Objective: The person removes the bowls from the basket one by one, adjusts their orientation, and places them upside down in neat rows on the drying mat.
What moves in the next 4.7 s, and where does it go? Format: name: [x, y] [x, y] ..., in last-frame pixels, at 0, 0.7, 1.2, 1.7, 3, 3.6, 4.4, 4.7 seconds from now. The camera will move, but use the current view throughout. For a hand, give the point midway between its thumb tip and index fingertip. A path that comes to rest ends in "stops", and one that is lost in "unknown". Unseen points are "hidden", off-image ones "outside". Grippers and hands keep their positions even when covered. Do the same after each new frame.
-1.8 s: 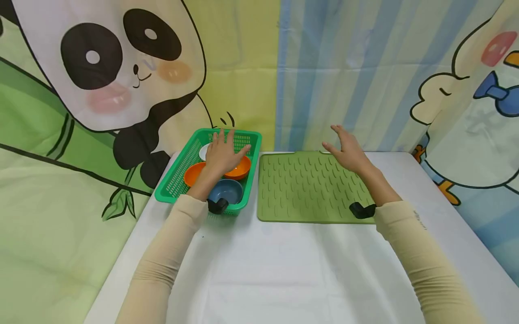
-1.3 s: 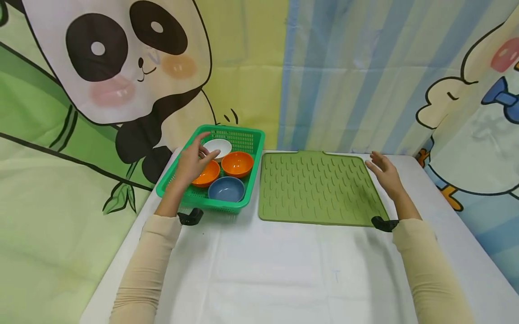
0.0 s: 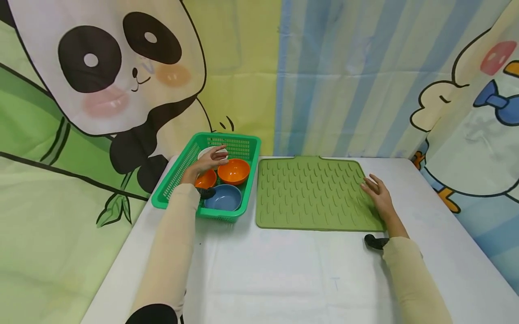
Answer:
left hand: [224, 154] [226, 159] [226, 163] [232, 168] [232, 172] [231, 172] [231, 169] [230, 165]

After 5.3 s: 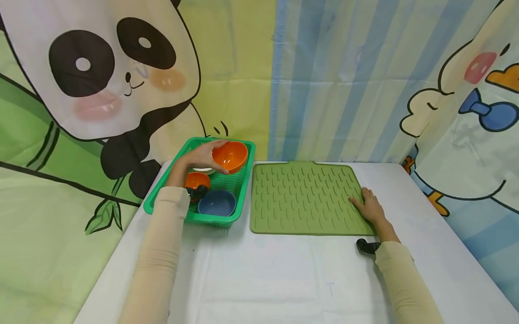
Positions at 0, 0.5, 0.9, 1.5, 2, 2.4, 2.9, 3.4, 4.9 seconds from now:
orange bowl: [230, 157] [261, 168] [279, 186] [285, 192] [284, 193] [282, 192] [282, 191] stops
left hand: [227, 156] [257, 168] [276, 187] [281, 193] [281, 193] [280, 192] [278, 190] [274, 187] [274, 189]

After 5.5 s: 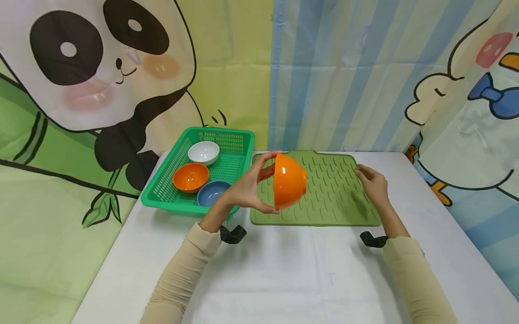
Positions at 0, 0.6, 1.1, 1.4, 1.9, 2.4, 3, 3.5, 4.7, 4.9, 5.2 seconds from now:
orange bowl: [289, 182] [290, 182] [291, 184] [291, 184] [288, 183] [290, 181] [292, 184] [296, 191] [291, 180] [289, 175] [288, 169]
left hand: [277, 182] [278, 182] [281, 183] [280, 183] [279, 181] [279, 179] [276, 179] [283, 190] [287, 181] [286, 176] [283, 170]
right hand: [355, 169] [297, 193] [294, 191] [293, 191] [292, 190] [293, 189] [302, 187] [310, 186] [299, 170] [296, 164] [293, 157]

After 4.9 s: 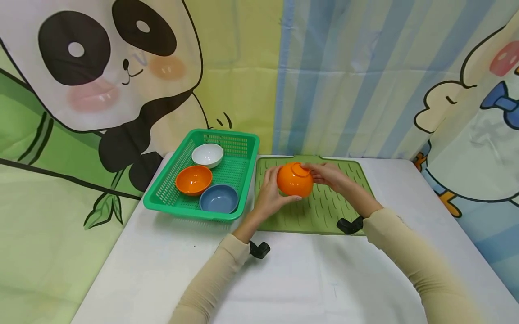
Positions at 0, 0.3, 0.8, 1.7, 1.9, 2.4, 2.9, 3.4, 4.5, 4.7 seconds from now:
left hand: [290, 182] [288, 175] [284, 172] unknown
right hand: [301, 169] [298, 162] [296, 160] [294, 163] stops

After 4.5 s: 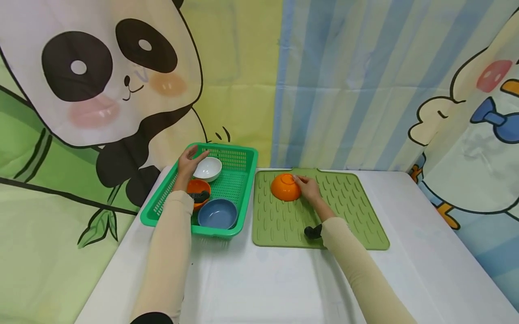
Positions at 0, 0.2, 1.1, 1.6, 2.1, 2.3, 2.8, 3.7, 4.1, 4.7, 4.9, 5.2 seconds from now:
white bowl: [207, 169] [207, 169] [207, 169] [208, 170] [210, 170] [210, 170] [211, 170] [212, 169] [214, 169] [219, 171] [219, 170] [221, 165]

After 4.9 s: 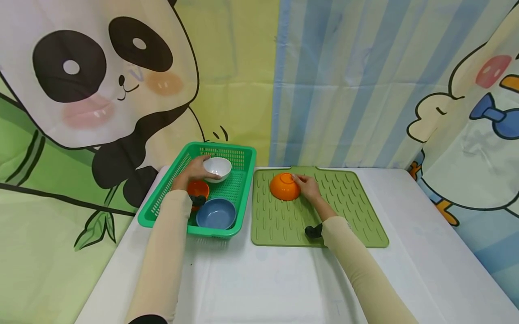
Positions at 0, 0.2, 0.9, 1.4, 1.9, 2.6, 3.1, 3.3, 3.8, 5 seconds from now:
white bowl: [217, 169] [219, 165] [238, 154] [263, 179] [275, 191] [277, 188] [280, 190] [279, 190] [283, 193] [289, 190]
left hand: [213, 166] [214, 162] [234, 154] [259, 179] [272, 190] [274, 188] [278, 190] [278, 190] [280, 190] [277, 179]
right hand: [291, 176] [291, 176] [291, 175] [291, 174] [296, 177] [310, 197] [291, 203] [291, 202] [294, 203] [304, 188]

